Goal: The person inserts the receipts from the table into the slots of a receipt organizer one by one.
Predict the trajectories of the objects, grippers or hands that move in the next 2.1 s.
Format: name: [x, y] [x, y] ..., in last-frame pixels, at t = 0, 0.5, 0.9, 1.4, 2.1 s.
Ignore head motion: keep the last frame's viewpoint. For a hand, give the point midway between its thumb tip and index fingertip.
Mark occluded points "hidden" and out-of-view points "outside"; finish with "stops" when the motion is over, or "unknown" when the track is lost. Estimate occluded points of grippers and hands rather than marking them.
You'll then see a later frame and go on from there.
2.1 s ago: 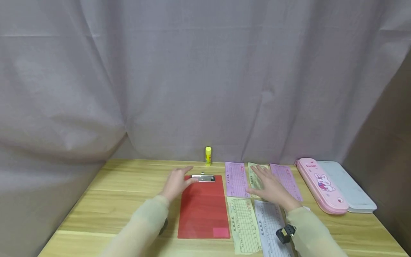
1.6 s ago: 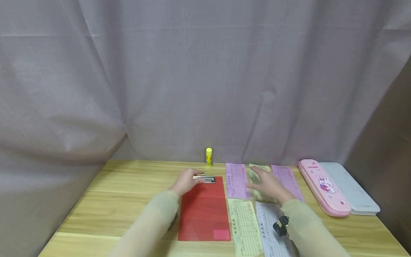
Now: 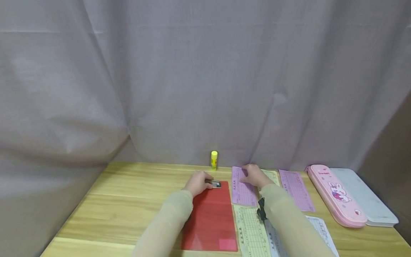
right hand: [247, 174] [248, 172] [252, 171] [257, 166] [267, 169]

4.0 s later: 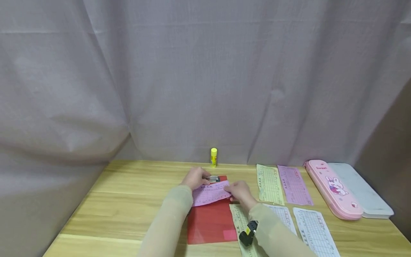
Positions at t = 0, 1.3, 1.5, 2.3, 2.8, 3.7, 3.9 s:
right hand: [232, 188] [231, 185] [231, 183] [236, 182] [242, 177] [272, 168] [275, 167]

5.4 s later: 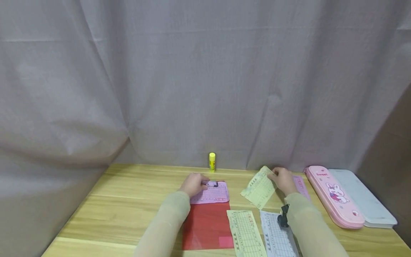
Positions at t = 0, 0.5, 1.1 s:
yellow receipt: [259, 187] [255, 180] [255, 175]

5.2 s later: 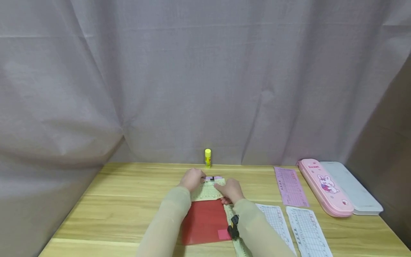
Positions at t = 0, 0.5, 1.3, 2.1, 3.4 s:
right hand: [224, 188] [224, 187] [224, 188] [241, 185] [294, 176]

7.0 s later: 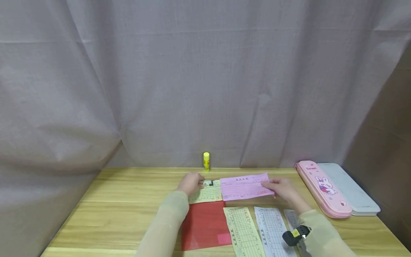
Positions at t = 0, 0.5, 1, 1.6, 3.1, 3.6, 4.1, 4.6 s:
pink receipt: [247, 186] [228, 193] [214, 197] [208, 197] [207, 193] stops
right hand: [269, 185] [251, 190] [237, 192] [229, 195] [224, 193] [224, 193] [229, 192] [240, 201]

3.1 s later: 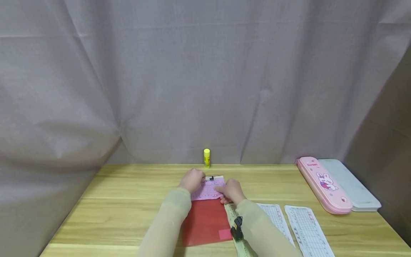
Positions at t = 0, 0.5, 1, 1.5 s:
right hand: [224, 190] [224, 189] [230, 189] [240, 198]

